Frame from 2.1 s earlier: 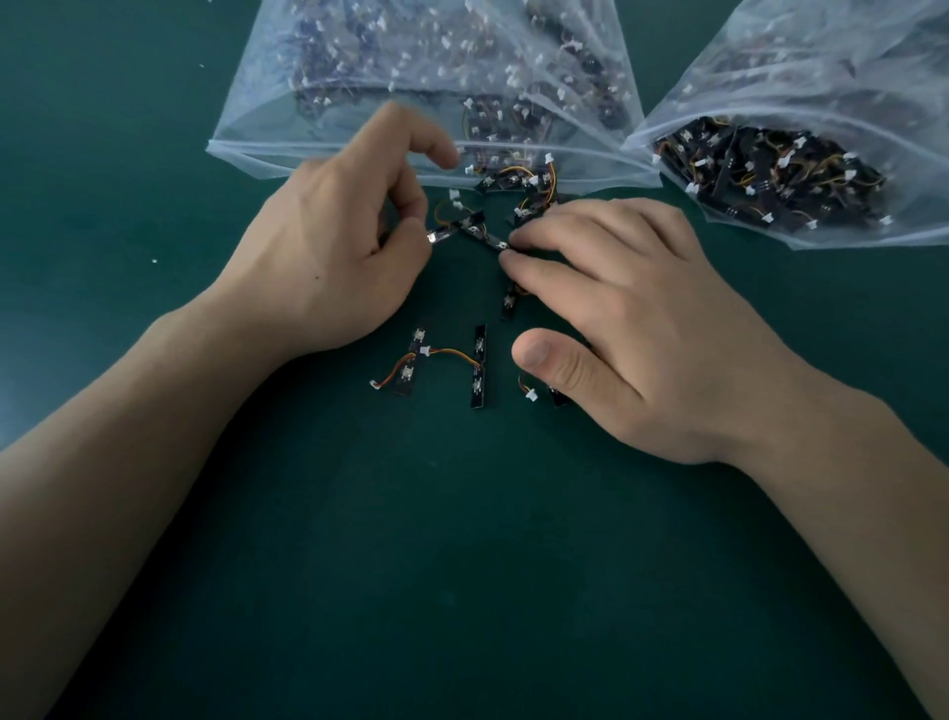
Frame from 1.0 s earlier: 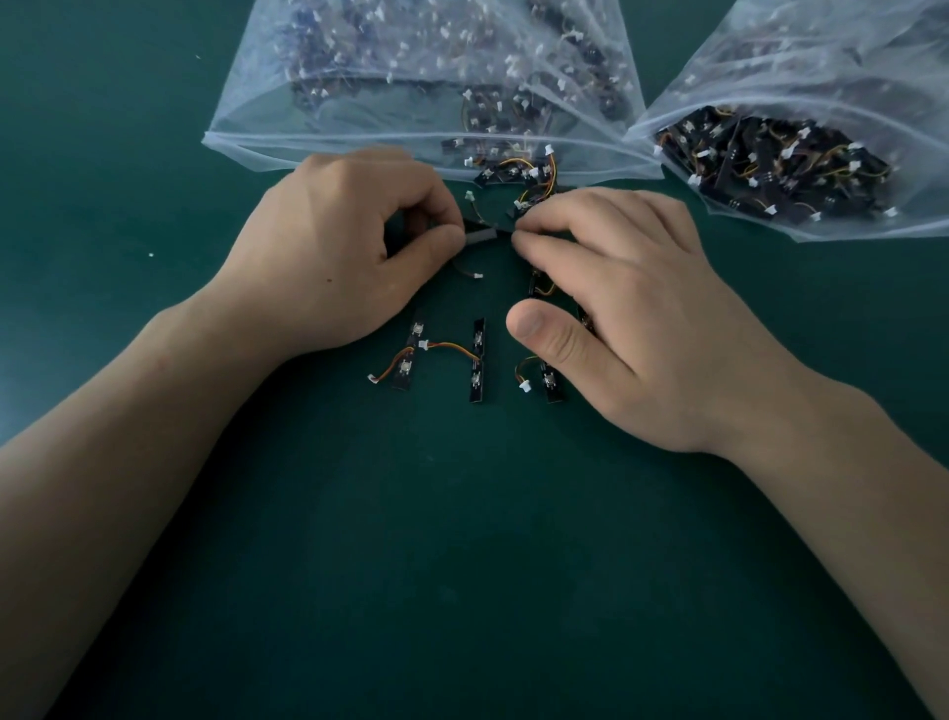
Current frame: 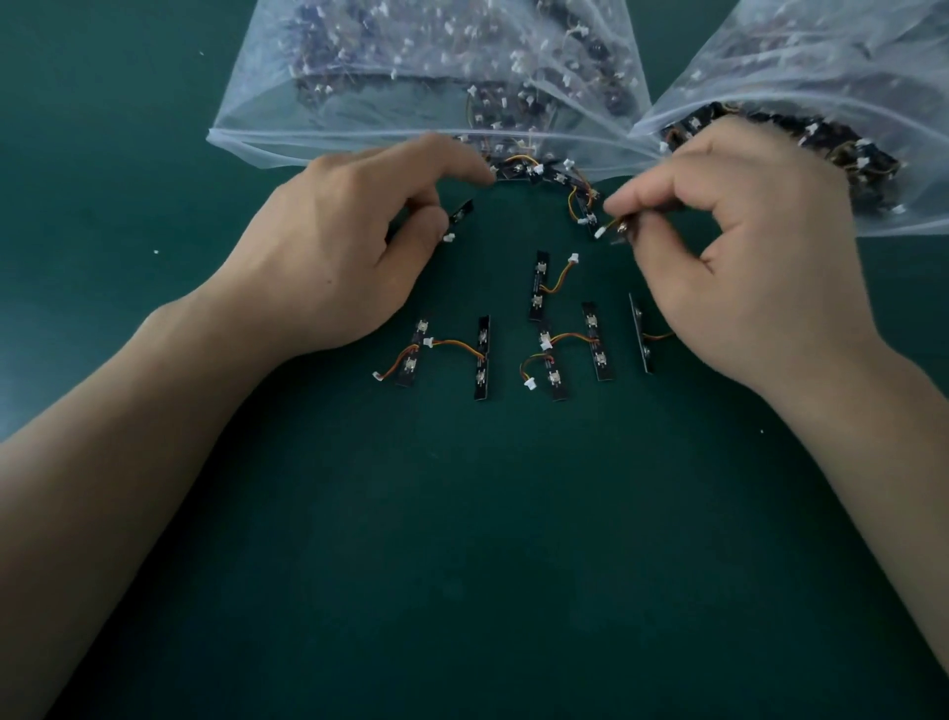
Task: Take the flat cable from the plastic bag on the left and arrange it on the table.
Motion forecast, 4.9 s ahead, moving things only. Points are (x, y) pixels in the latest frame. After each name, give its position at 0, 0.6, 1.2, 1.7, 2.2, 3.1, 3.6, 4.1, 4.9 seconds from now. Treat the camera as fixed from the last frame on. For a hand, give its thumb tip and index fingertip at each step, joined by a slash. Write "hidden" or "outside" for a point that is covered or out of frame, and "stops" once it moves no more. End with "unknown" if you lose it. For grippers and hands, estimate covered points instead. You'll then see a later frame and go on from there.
black flat cable with orange wire: (458, 217) (479, 236) (468, 239) (476, 267) stops
black flat cable with orange wire: (623, 227) (598, 257) (588, 265) (580, 271) (578, 262) stops
black flat cable with orange wire: hidden hidden hidden hidden hidden (651, 206) hidden hidden (538, 364)
left hand: (427, 216)/(477, 177) (448, 244)/(464, 242) (430, 249)/(464, 240) (468, 269)/(471, 259) (464, 254)/(485, 215) (449, 233)/(472, 196) unknown
right hand: (651, 208)/(616, 207) (619, 237)/(589, 234) (603, 253)/(586, 246) (596, 250)/(584, 249) (619, 239)/(583, 237) (687, 147)/(680, 147) unknown

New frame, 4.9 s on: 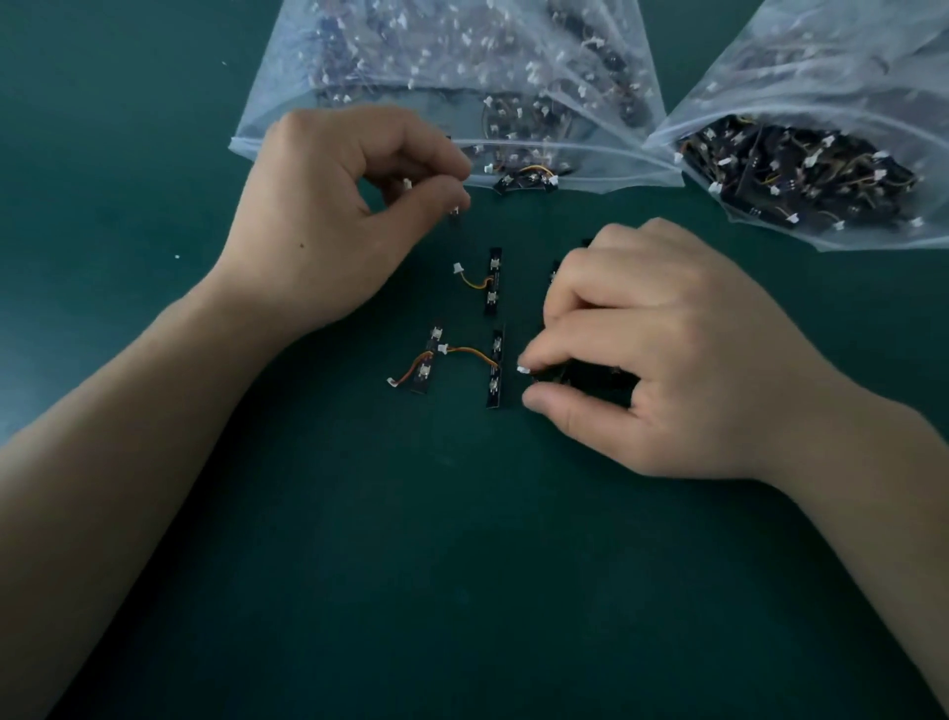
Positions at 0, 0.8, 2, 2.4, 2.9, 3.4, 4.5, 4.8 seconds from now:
black flat cable with orange wire: (494, 281) (494, 281) (494, 281) (495, 284) (508, 269) (512, 287) (495, 275) (495, 275)
black flat cable with orange wire: (454, 200) (453, 258) (444, 273) hidden hidden hidden (443, 275) (443, 275)
black flat cable with orange wire: (552, 373) (653, 242) (637, 266) (634, 263) (631, 255) hidden hidden hidden
left hand: (446, 187)/(450, 179) (457, 251)/(457, 243) (439, 233)/(443, 244) (469, 223)/(479, 258) (490, 231)/(514, 235) (499, 257)/(507, 267) (447, 178)/(470, 234) (447, 176)/(470, 232)
right hand: (528, 371)/(539, 363) (651, 229)/(654, 228) (629, 278)/(630, 252) (631, 274)/(627, 254) (647, 263)/(627, 251) (633, 254)/(609, 261) (564, 313)/(543, 290) (561, 346)/(574, 308)

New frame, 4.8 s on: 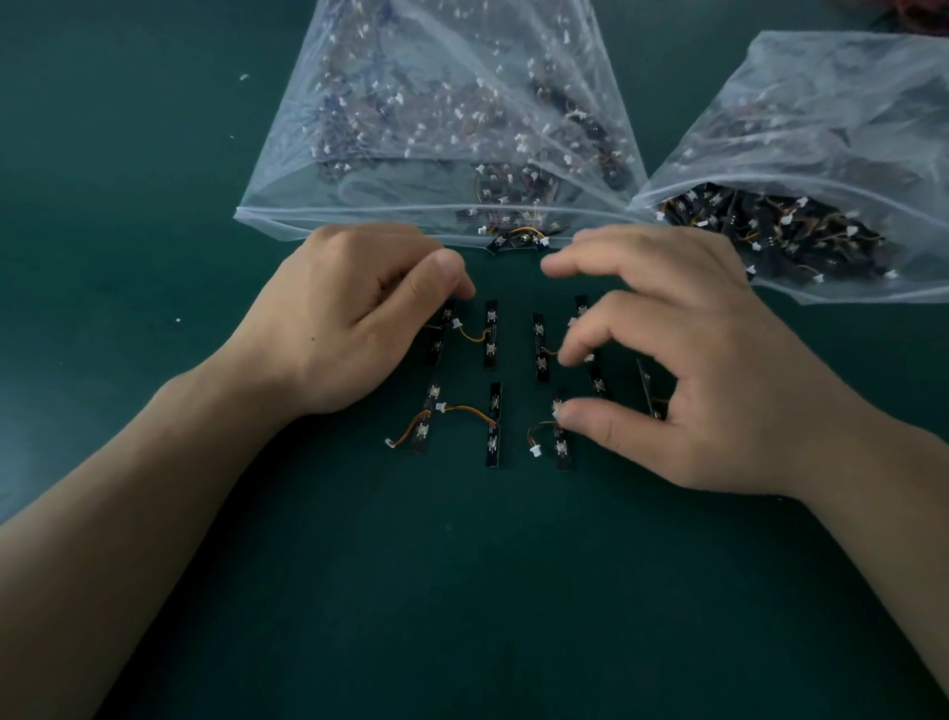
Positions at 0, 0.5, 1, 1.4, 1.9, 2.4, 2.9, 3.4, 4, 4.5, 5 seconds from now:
left hand: (442, 243)/(464, 292) (446, 244)/(464, 295) (451, 249)/(469, 291) (451, 250)/(469, 292) (453, 247)/(474, 289) (456, 245)/(461, 278) (456, 247)/(452, 283) (458, 247)/(454, 286) (399, 215)/(370, 295) (378, 256)/(414, 253) (387, 259)/(420, 253)
right hand: (557, 403)/(568, 364) (672, 275)/(640, 268) (647, 293)/(614, 287) (637, 391)/(589, 290) (662, 327)/(612, 296) (666, 290)/(616, 284) (611, 321)/(578, 318) (677, 252)/(614, 277) (738, 196)/(654, 234) (752, 271)/(683, 286) (735, 283)/(677, 299)

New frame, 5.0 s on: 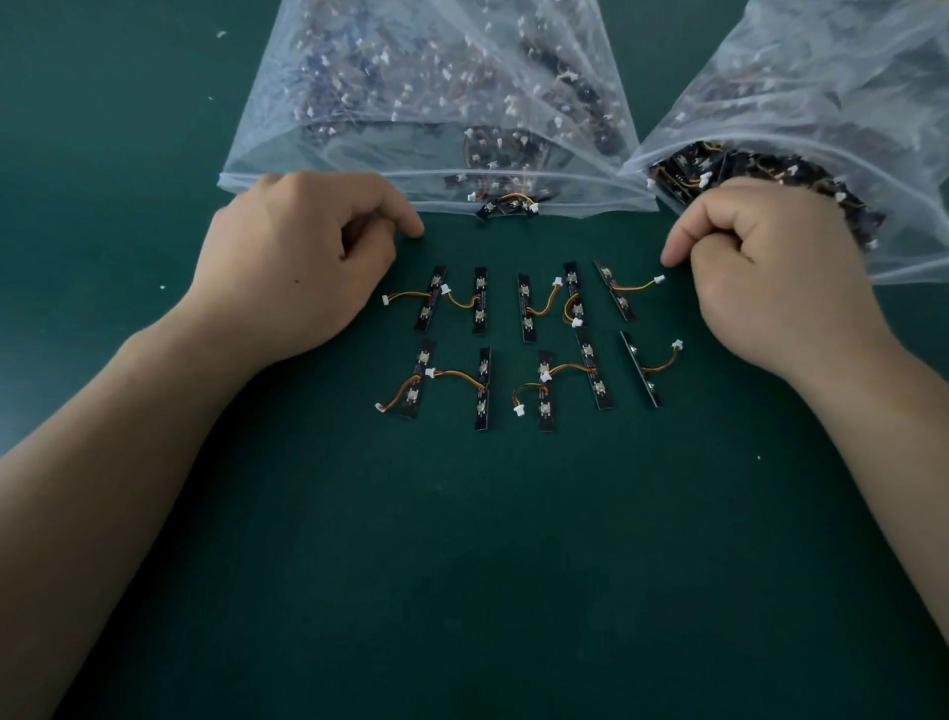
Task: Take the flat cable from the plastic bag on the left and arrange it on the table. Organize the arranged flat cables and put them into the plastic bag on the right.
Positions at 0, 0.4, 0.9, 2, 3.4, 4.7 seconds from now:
bunch of black flat cables: (520, 343) (520, 343) (520, 343) (525, 344) (527, 343) (546, 327)
left hand: (375, 224)/(409, 219) (375, 222)/(409, 216) (375, 222)/(409, 219) (429, 367)/(464, 276) (472, 340)/(487, 228) (535, 347)/(538, 288)
right hand: (724, 250)/(667, 266) (722, 251)/(660, 264) (718, 250)/(660, 265) (664, 381)/(613, 283) (581, 377)/(557, 308) (540, 367)/(549, 297)

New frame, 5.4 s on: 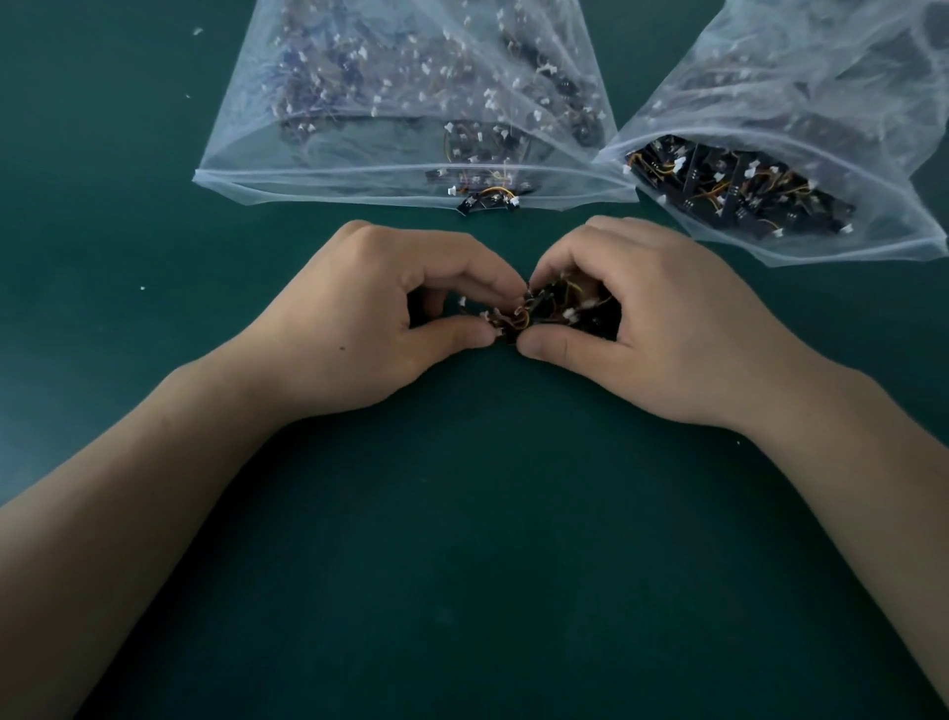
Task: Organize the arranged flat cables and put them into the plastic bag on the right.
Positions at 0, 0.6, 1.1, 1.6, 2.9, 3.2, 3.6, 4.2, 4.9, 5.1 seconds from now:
bunch of black flat cables: (544, 307) (541, 313) (534, 300) (546, 290) (681, 192) (668, 181) (677, 174) (672, 161) hidden hidden
left hand: (486, 332)/(513, 293) (480, 322)/(500, 296) (481, 316)/(502, 288) (455, 293)/(508, 286) (475, 313)/(507, 212) (479, 316)/(510, 226) (480, 320)/(514, 236) (482, 321)/(518, 244) (481, 322)/(515, 264) (481, 322)/(514, 265)
right hand: (516, 336)/(537, 289) (513, 327)/(517, 292) (528, 306)/(530, 286) (537, 303)/(534, 282) (742, 200)/(699, 194) (696, 185)/(686, 168) (712, 189)/(703, 177) (680, 203)/(668, 165) (675, 202)/(651, 163) (664, 202)/(686, 144)

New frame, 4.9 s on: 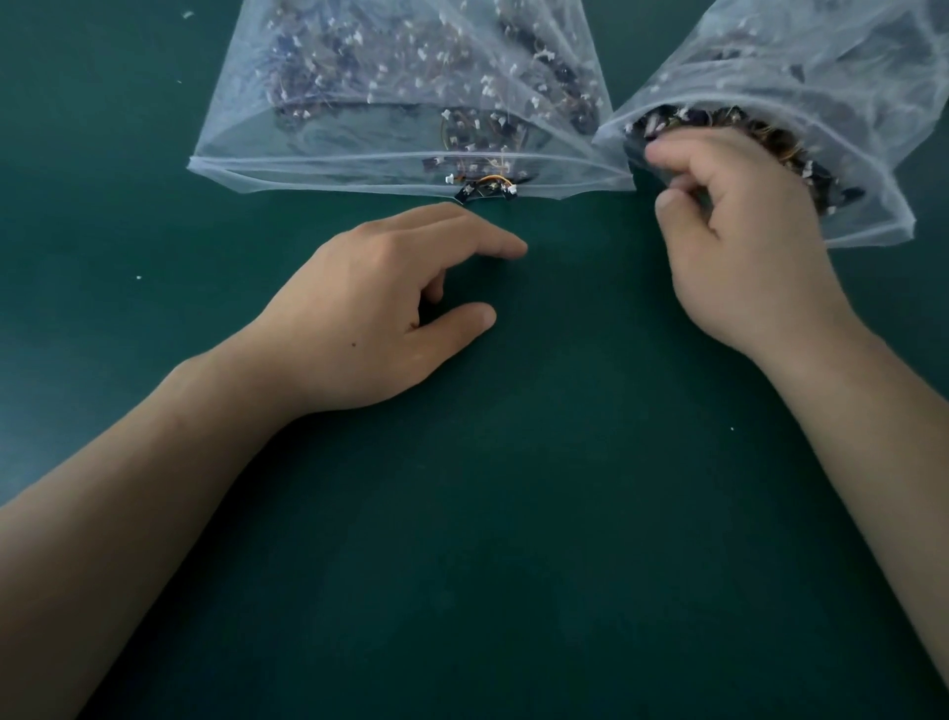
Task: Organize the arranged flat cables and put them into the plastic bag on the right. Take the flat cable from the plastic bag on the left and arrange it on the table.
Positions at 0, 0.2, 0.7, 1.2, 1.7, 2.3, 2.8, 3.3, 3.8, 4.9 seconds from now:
tangled bunch of black flat cables: (483, 159) (483, 159) (483, 159) (483, 159) (484, 153) (495, 195) (509, 244) (507, 267) (515, 240) (507, 246)
black flat cable with orange wire: hidden hidden hidden hidden hidden hidden hidden (533, 322) (488, 309) (459, 370)
left hand: (479, 310)/(512, 253) (479, 311)/(512, 254) (467, 289)/(497, 244) (482, 246)/(462, 170) (487, 235)/(456, 186) (481, 241)/(494, 219) (476, 248)/(496, 209) (441, 218)/(506, 202) (475, 293)/(486, 282) (450, 318)/(486, 344)
right hand: (672, 191)/(649, 151) (660, 191)/(684, 132) (672, 188)/(650, 183) (522, 257)/(497, 222) (510, 228)/(528, 141) (544, 228)/(520, 202) (559, 239)/(506, 189) (544, 216)/(521, 218) (540, 252)/(530, 214) (576, 276)/(553, 267)

